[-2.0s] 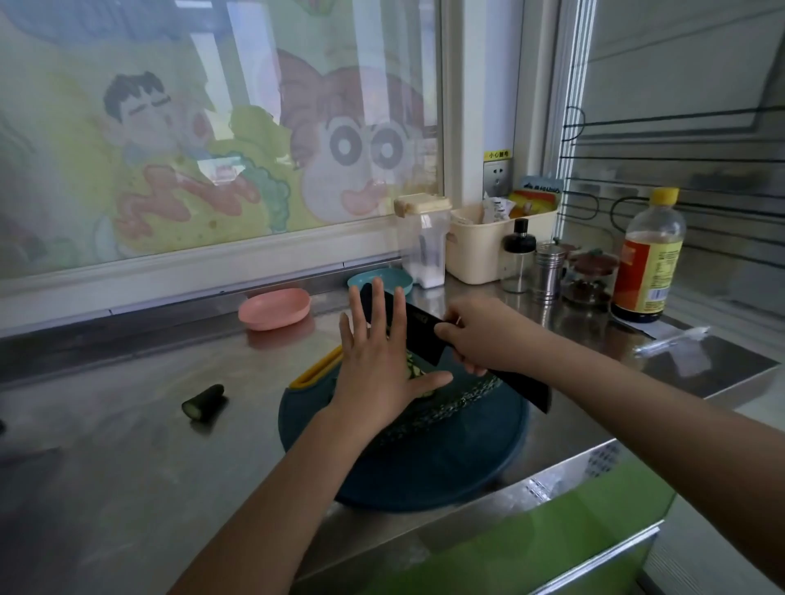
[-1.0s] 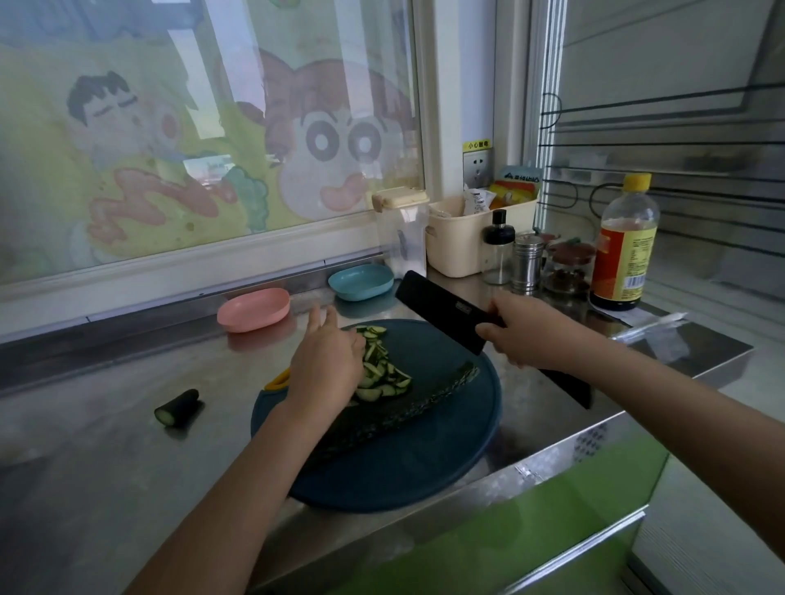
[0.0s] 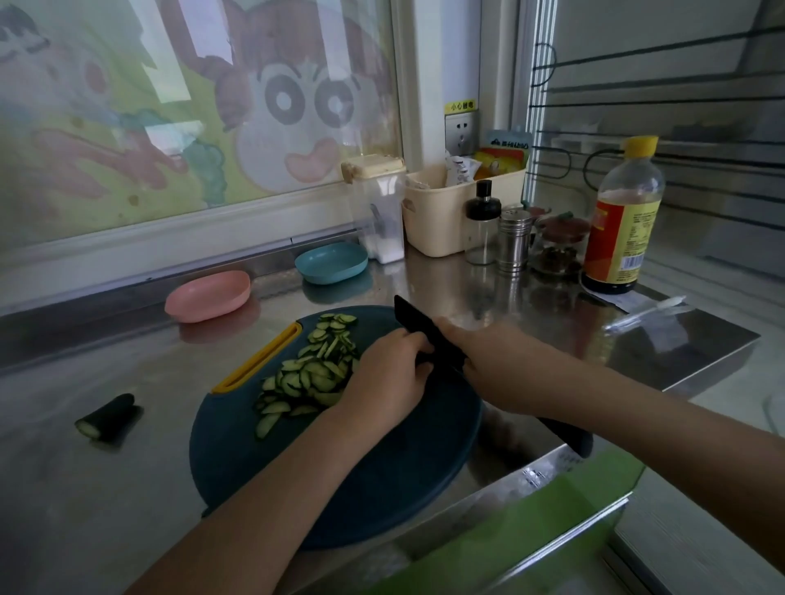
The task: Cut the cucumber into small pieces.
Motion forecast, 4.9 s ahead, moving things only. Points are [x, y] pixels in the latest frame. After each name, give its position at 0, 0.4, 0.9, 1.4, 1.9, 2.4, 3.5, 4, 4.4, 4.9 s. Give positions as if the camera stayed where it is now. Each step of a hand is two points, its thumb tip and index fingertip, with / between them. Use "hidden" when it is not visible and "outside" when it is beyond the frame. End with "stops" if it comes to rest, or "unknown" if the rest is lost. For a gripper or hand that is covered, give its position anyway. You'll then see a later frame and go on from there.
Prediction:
black kitchen knife: [442, 345] [446, 339] [438, 343] [450, 340] [450, 345] [441, 343] [432, 345] [443, 343] [444, 347] [421, 343]
left hand: [432, 354]/[436, 338] [429, 356]/[432, 345] [429, 358]/[429, 345] [429, 355]/[429, 343] [429, 357]/[427, 347] [429, 357]/[426, 342] [426, 358]/[425, 351] [429, 358]/[425, 348] [428, 360]/[423, 354] [425, 354]/[421, 353]
right hand: [460, 349]/[427, 305] [464, 335]/[422, 297] [455, 345]/[423, 308] [468, 342]/[433, 299] [467, 343]/[429, 309] [460, 352]/[427, 307] [449, 355]/[421, 309] [462, 340]/[422, 304] [464, 345]/[422, 306] [443, 356]/[415, 301]

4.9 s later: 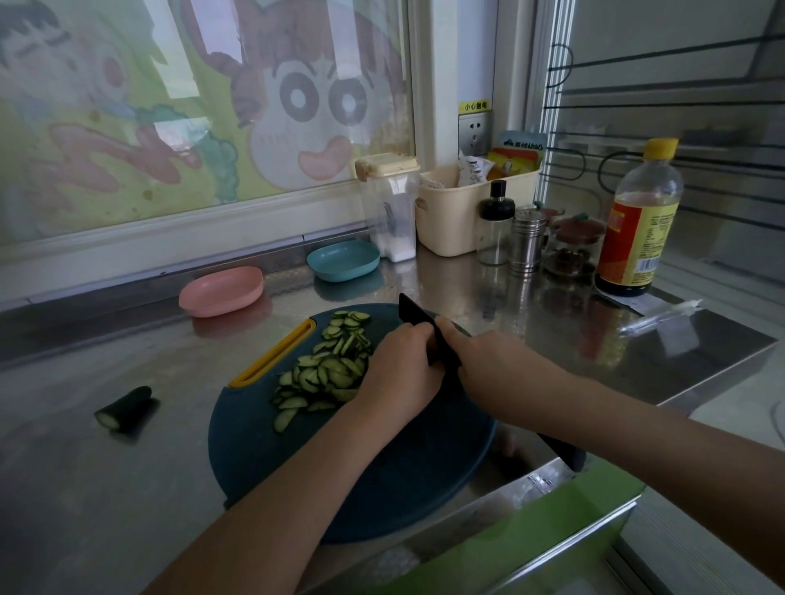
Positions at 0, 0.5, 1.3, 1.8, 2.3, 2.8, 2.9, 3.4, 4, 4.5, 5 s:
black kitchen knife: [438, 341] [456, 342] [442, 341] [452, 343] [449, 343] [448, 344] [448, 343] [452, 345] [441, 345] stops
right hand: [461, 354]/[432, 300] [474, 343]/[432, 307] [459, 351]/[434, 303] [470, 347]/[435, 311] [466, 346]/[436, 309] [463, 350]/[436, 310] [465, 348]/[433, 312] [469, 346]/[434, 311] [459, 355]/[435, 312] [469, 349]/[441, 319] [465, 351]/[437, 322]

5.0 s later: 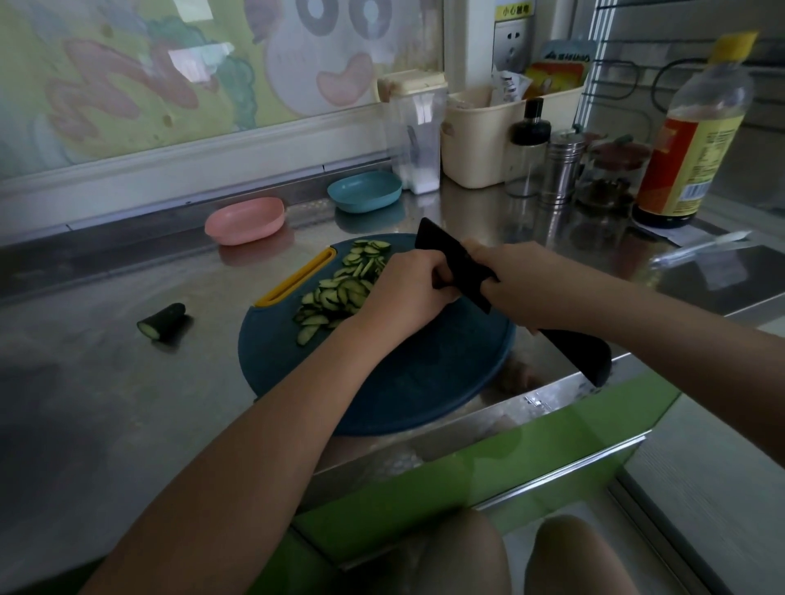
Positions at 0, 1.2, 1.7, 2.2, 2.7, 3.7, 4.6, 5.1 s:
right hand: [484, 273]/[457, 245] [484, 269]/[456, 239] [488, 282]/[469, 256] [491, 274]/[459, 245] [476, 285]/[453, 242] [488, 277]/[465, 252] [487, 279]/[457, 248] [479, 282]/[454, 250]

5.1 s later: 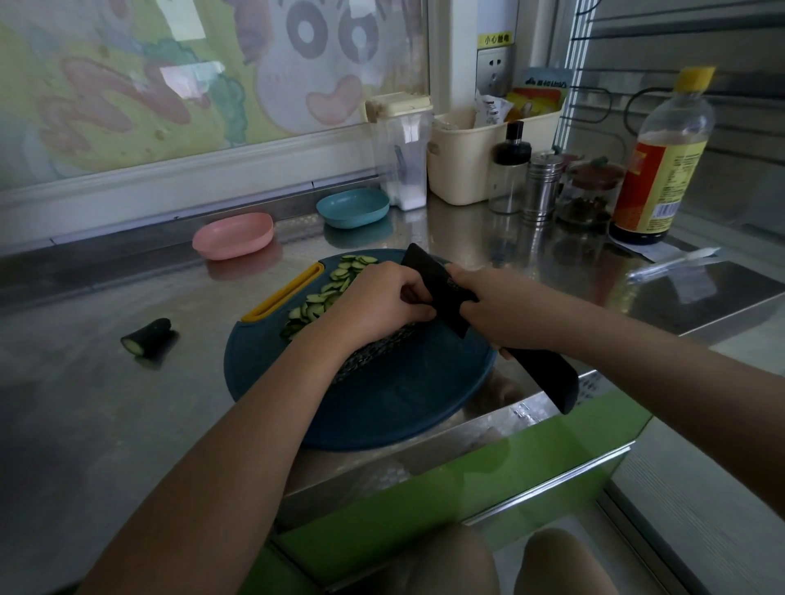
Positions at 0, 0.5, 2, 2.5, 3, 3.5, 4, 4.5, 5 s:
right hand: [462, 296]/[438, 265] [472, 302]/[449, 271] [469, 303]/[449, 265] [472, 298]/[449, 278] [456, 308]/[442, 274] [473, 302]/[449, 267] [473, 301]/[446, 273] [463, 310]/[448, 290] [465, 305]/[446, 271]

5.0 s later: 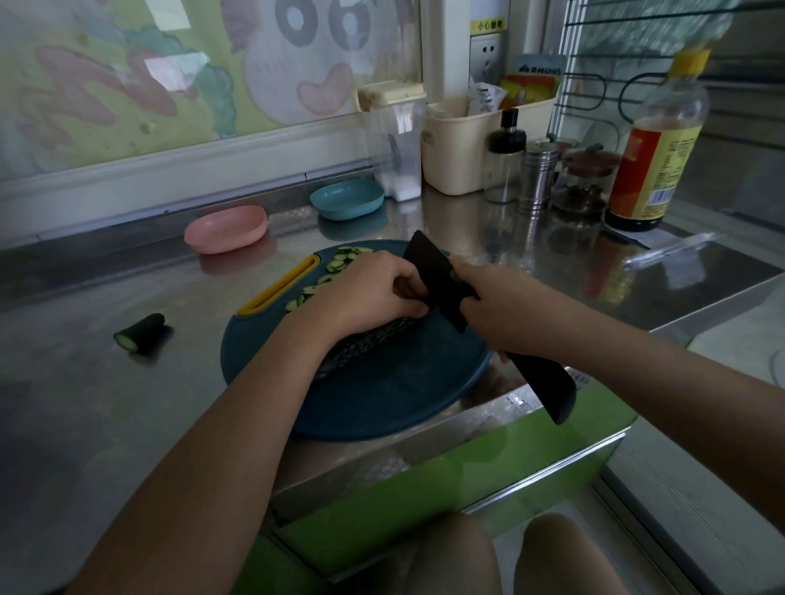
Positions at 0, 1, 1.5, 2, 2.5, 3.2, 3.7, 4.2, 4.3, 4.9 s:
right hand: [464, 294]/[444, 260] [454, 306]/[439, 280] [466, 294]/[449, 263] [467, 293]/[447, 266] [466, 298]/[453, 282] [465, 298]/[450, 280] [463, 299]/[447, 280] [459, 312]/[445, 267] [467, 306]/[446, 280] [475, 295]/[448, 281]

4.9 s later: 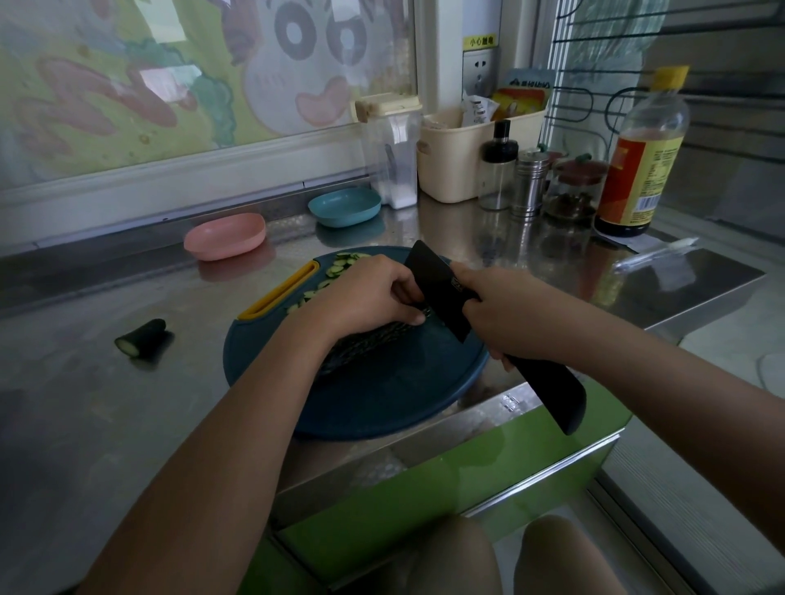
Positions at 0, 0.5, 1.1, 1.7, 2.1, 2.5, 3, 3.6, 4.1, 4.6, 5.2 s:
right hand: [473, 297]/[447, 284] [457, 307]/[441, 291] [474, 304]/[455, 289] [474, 299]/[457, 290] [473, 303]/[456, 295] [450, 314]/[443, 274] [468, 309]/[448, 269] [473, 306]/[453, 288] [469, 305]/[448, 289] [472, 314]/[450, 303] [463, 322]/[445, 302]

